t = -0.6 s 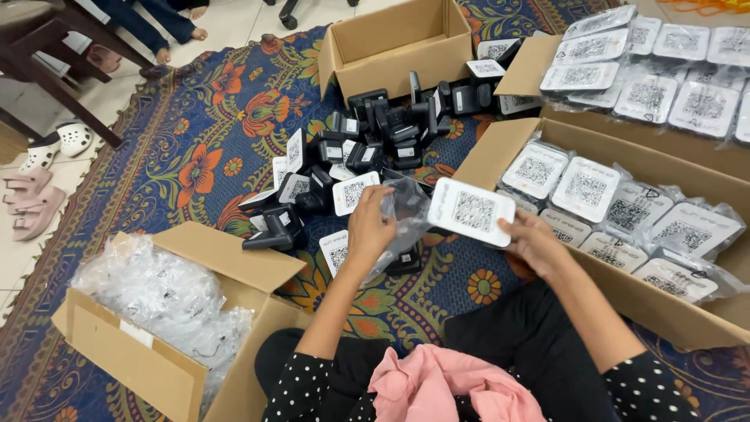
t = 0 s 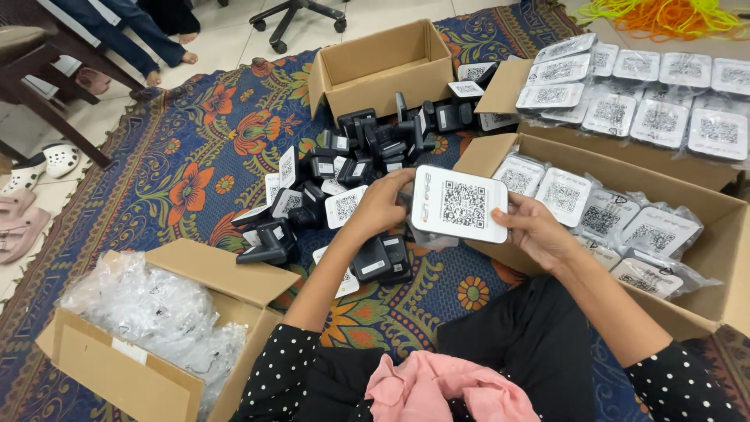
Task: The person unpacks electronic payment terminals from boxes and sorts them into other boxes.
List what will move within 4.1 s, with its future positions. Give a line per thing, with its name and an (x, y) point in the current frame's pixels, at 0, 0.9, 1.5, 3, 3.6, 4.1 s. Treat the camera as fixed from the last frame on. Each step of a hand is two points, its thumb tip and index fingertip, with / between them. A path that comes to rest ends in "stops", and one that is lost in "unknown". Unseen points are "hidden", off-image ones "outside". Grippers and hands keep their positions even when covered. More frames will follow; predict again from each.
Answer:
white-faced QR payment terminal: (458, 205) (420, 210) (437, 266) (464, 211) (628, 217) (618, 212)
clear plastic bag: (422, 232) (435, 217) (442, 266) (465, 215) (627, 219) (618, 212)
left hand: (401, 202)/(419, 170) (465, 268)/(477, 230) (415, 266)/(423, 245) (443, 216)/(438, 210) (609, 243)/(586, 212) (598, 237)/(585, 213)
right hand: (495, 214)/(485, 195) (450, 221)/(442, 215) (447, 268)/(452, 227) (481, 232)/(493, 220) (637, 235)/(660, 219) (627, 227)/(635, 213)

